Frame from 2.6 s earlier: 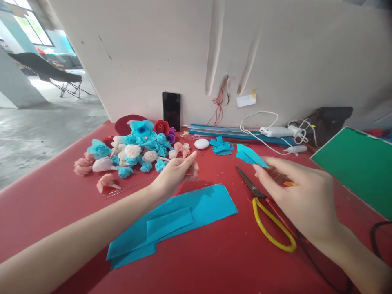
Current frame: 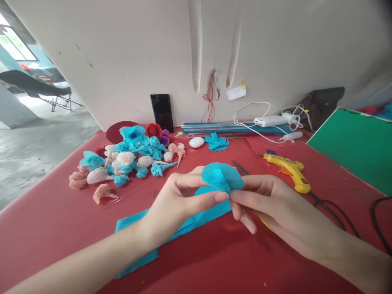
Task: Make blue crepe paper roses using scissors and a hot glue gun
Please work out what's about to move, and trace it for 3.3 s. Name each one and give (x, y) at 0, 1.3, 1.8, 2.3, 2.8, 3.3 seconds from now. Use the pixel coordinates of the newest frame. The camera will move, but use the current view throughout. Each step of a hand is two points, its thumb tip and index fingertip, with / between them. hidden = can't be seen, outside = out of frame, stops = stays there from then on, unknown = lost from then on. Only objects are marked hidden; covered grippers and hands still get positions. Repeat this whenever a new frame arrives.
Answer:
blue crepe paper petal: (222, 178) (220, 182) (217, 182) (213, 192) (207, 201) (206, 203)
left hand: (229, 197)/(239, 194) (233, 199)/(233, 203) (234, 198)/(227, 205) (237, 205)/(220, 185) (235, 216)/(229, 202) (233, 210)/(232, 210)
right hand: (225, 195)/(232, 211) (224, 202)/(233, 235) (223, 205)/(229, 229) (229, 203)/(244, 232) (238, 209)/(239, 224) (239, 203)/(233, 212)

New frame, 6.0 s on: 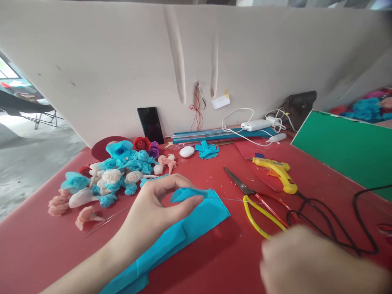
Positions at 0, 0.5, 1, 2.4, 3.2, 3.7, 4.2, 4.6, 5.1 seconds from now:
blue crepe paper petal: (189, 195) (194, 213) (199, 218) (203, 215) (206, 220) stops
left hand: (200, 196)/(196, 202) (212, 216)/(209, 219) (217, 225)/(220, 221) (218, 220)/(221, 219) (219, 228)/(224, 225) (218, 228)/(224, 225) (217, 226)/(224, 225) (220, 226)/(224, 221) (219, 223)/(223, 221)
right hand: (235, 243)/(225, 230) (223, 218)/(230, 236) (228, 214)/(222, 228) (225, 215)/(225, 229) (226, 221)/(224, 234) (227, 224)/(229, 236) (228, 225)/(221, 232) (228, 221)/(224, 231) (229, 217)/(226, 227)

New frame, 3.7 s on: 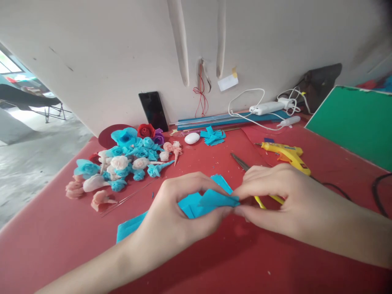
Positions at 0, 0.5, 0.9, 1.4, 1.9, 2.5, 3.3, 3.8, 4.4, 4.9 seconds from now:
blue crepe paper petal: (214, 202) (215, 201) (214, 202) (213, 203) (213, 204) (214, 205) (208, 191) (208, 190) (206, 187) (209, 186)
yellow hot glue gun: (288, 154) (288, 154) (288, 154) (288, 154) (288, 154) (288, 154) (285, 153) (299, 144) (287, 166) (287, 171)
left hand: (227, 210)/(234, 207) (226, 207)/(233, 206) (229, 208)/(233, 203) (228, 204)/(232, 203) (224, 207)/(233, 206) (227, 208)/(236, 209) (220, 192)/(219, 192) (218, 190)/(217, 190) (215, 186)/(215, 185) (214, 187)/(216, 186)
right hand: (236, 206)/(238, 217) (237, 207)/(230, 213) (237, 202)/(233, 212) (239, 199)/(235, 208) (238, 203)/(237, 214) (239, 203)/(238, 216) (279, 147)/(282, 142) (293, 149)/(291, 148) (265, 194)/(281, 179) (261, 195)/(281, 185)

